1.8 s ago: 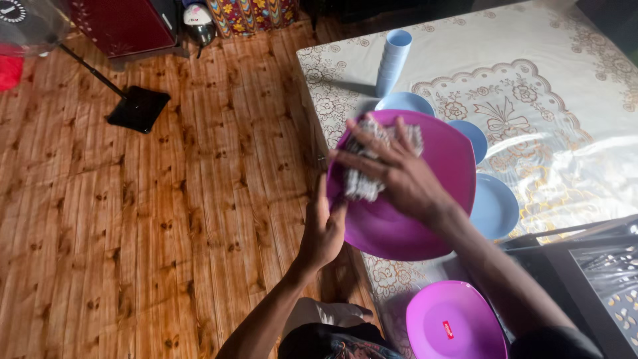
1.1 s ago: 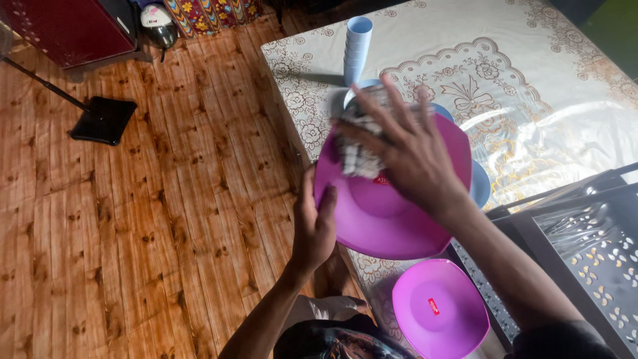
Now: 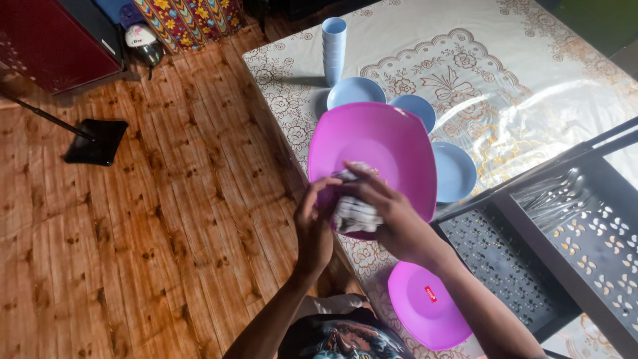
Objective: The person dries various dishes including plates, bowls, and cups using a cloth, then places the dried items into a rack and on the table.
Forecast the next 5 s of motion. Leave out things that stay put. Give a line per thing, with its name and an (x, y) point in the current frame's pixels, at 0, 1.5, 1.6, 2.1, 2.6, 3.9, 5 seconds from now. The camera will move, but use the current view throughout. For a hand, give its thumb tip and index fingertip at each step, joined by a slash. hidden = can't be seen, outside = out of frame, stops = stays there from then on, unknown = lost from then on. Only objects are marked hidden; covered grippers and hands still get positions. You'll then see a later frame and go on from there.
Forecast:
purple square plate: (372, 165) (362, 199) (367, 200) (366, 227) (388, 224) (403, 283) (421, 313)
checkered cloth: (357, 202) (419, 198) (415, 185) (388, 218) (349, 268) (442, 252) outside
left hand: (330, 197)/(339, 186) (348, 212)/(344, 194) (358, 223)/(358, 204) (338, 231)/(340, 208) (340, 229)/(346, 214) (377, 279)/(380, 266) outside/(440, 349)
right hand: (350, 237)/(335, 189) (412, 197)/(407, 190) (414, 191)/(409, 165) (382, 239)/(377, 207) (338, 289)/(325, 263) (436, 266)/(443, 231) outside

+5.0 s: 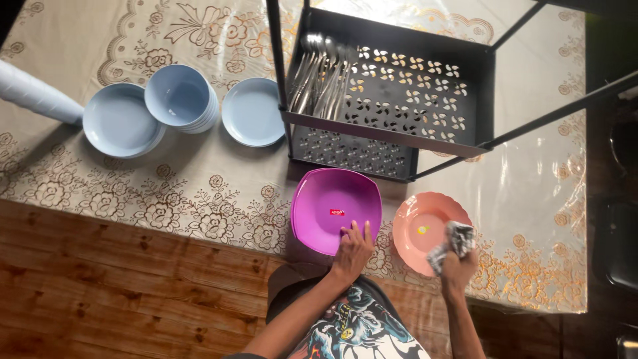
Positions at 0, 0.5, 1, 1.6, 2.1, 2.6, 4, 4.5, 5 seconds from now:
purple square plate: (337, 210) (328, 205) (298, 198) (365, 209) (441, 78) (394, 125) hidden hidden hidden
peach scalloped plate: (431, 232) (423, 217) (346, 209) (329, 208) (473, 138) (427, 63) hidden hidden hidden
checkered cloth: (454, 244) (467, 248) (400, 223) (393, 213) (413, 206) (441, 195) (316, 198) (186, 194) (148, 167)
left hand: (363, 238)/(366, 218) (296, 204)/(280, 192) (288, 199)/(285, 195) (299, 209)/(291, 203) (366, 157)/(351, 128) (371, 59)/(362, 40) (236, 230)/(204, 226) (181, 205)/(185, 193) (157, 169)/(157, 163)
right hand: (446, 242)/(443, 235) (445, 237)/(462, 233) (377, 224)/(380, 222) (384, 211)/(409, 193) (490, 184)/(551, 148) (455, 82)/(451, 71) (326, 173)/(315, 176) (213, 165)/(203, 184) (184, 166)/(184, 161)

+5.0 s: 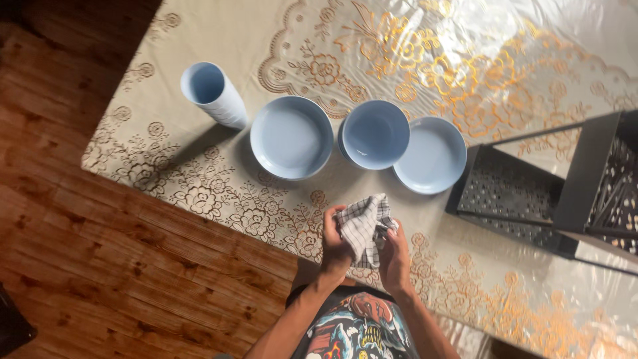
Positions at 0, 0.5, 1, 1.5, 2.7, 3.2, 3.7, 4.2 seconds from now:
checkered cloth: (363, 228) (414, 243) (441, 245) (411, 247) (439, 282) (478, 269) (461, 287) (480, 351)
light blue plate: (432, 155) (432, 155) (401, 196) (368, 222) (388, 250) (412, 237) (459, 253) (455, 241)
left hand: (362, 225)/(348, 207) (400, 189)/(387, 182) (366, 196)/(361, 183) (330, 211)/(326, 210) (334, 273)/(351, 231) (360, 267)/(366, 234) (394, 295)/(359, 236) (394, 280)/(367, 231)
right hand: (390, 231)/(380, 217) (430, 240)/(417, 231) (449, 246)/(432, 232) (408, 252)/(405, 235) (433, 263)/(401, 256) (449, 249)/(421, 261) (427, 248)/(400, 272) (435, 316)/(431, 321)

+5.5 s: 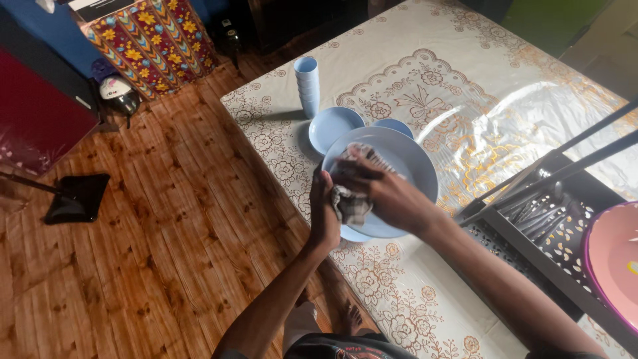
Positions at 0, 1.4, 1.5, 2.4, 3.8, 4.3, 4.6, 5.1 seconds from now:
checkered cloth: (354, 184) (439, 232) (471, 225) (394, 216) (402, 239) (407, 199) (393, 241) (413, 219)
light blue plate: (382, 182) (391, 256) (374, 242) (357, 187) (371, 235) (371, 235) (365, 218) (369, 229)
left hand: (320, 174)/(331, 158) (361, 266)/(342, 246) (357, 260)/(345, 243) (317, 186)/(327, 181) (330, 221)/(339, 242) (331, 221)/(337, 246) (326, 209)/(335, 233) (329, 214)/(334, 238)
right hand: (368, 184)/(329, 185) (445, 232)/(428, 225) (475, 225)/(469, 206) (386, 226)/(392, 190) (387, 250)/(402, 217) (398, 216)/(402, 181) (383, 253)/(394, 223) (410, 233)/(409, 200)

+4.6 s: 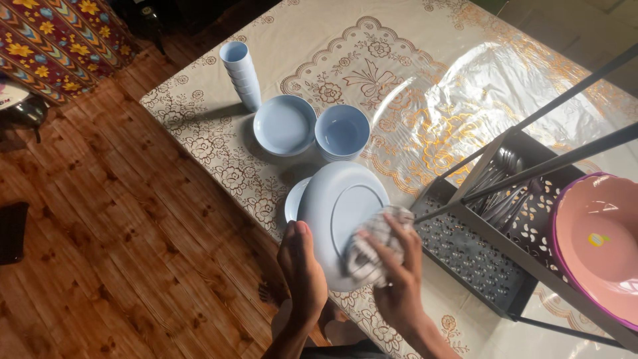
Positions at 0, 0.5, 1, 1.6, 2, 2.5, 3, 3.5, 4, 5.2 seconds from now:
checkered cloth: (376, 247) (393, 218) (374, 204) (398, 198) (372, 270) (422, 208) (375, 211) (369, 241) (395, 264) (435, 315)
light blue plate: (344, 225) (348, 235) (356, 231) (371, 239) (374, 215) (369, 231) (406, 231) (374, 207) (373, 227) (382, 275)
light blue plate: (294, 202) (294, 202) (294, 202) (294, 202) (294, 202) (294, 202) (294, 202) (294, 202) (294, 202) (326, 203)
left hand: (300, 222)/(312, 246) (303, 225)/(312, 248) (316, 226)/(330, 240) (328, 227)/(334, 250) (325, 215)/(333, 238) (325, 204)/(339, 221) (366, 214)/(372, 215) (352, 160)/(366, 178) (371, 174)/(380, 199) (306, 195)/(295, 175)
right hand: (366, 260)/(376, 229) (391, 233)/(388, 198) (352, 234)/(361, 193) (384, 220)/(389, 182) (351, 284)/(352, 258) (419, 215)/(422, 192) (357, 232)/(369, 195) (355, 245)/(369, 224) (381, 265)/(400, 251) (431, 310)/(439, 303)

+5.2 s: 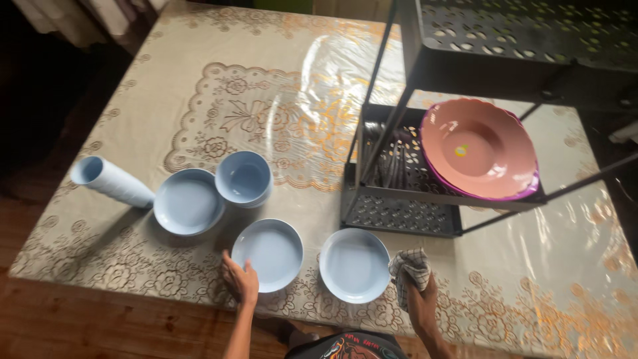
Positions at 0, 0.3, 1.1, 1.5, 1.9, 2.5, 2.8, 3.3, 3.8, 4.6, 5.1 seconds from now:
checkered cloth: (409, 273) (343, 247) (232, 247) (262, 267) (294, 231) (338, 245) (359, 260) (395, 261) (438, 248) (389, 254) (369, 241)
light blue plate: (267, 255) (263, 257) (246, 253) (237, 247) (277, 265) (343, 266) (359, 253) (404, 276) (404, 241) (404, 220) (353, 253)
left hand: (247, 258)/(225, 250) (236, 257)/(235, 246) (195, 264)/(188, 245) (195, 258)/(190, 237) (236, 252)/(251, 234) (314, 276)/(315, 237) (338, 279)/(331, 235) (379, 283)/(378, 224) (386, 256)/(382, 239) (356, 234)/(368, 231) (344, 241)/(350, 240)
right hand: (404, 272)/(405, 261) (339, 254)/(339, 235) (243, 265)/(205, 259) (269, 291)/(235, 268) (304, 240)/(275, 219) (342, 251)/(323, 227) (357, 283)/(351, 239) (408, 275)/(385, 238) (436, 243)/(430, 235) (390, 278)/(374, 252) (366, 266)/(361, 226)

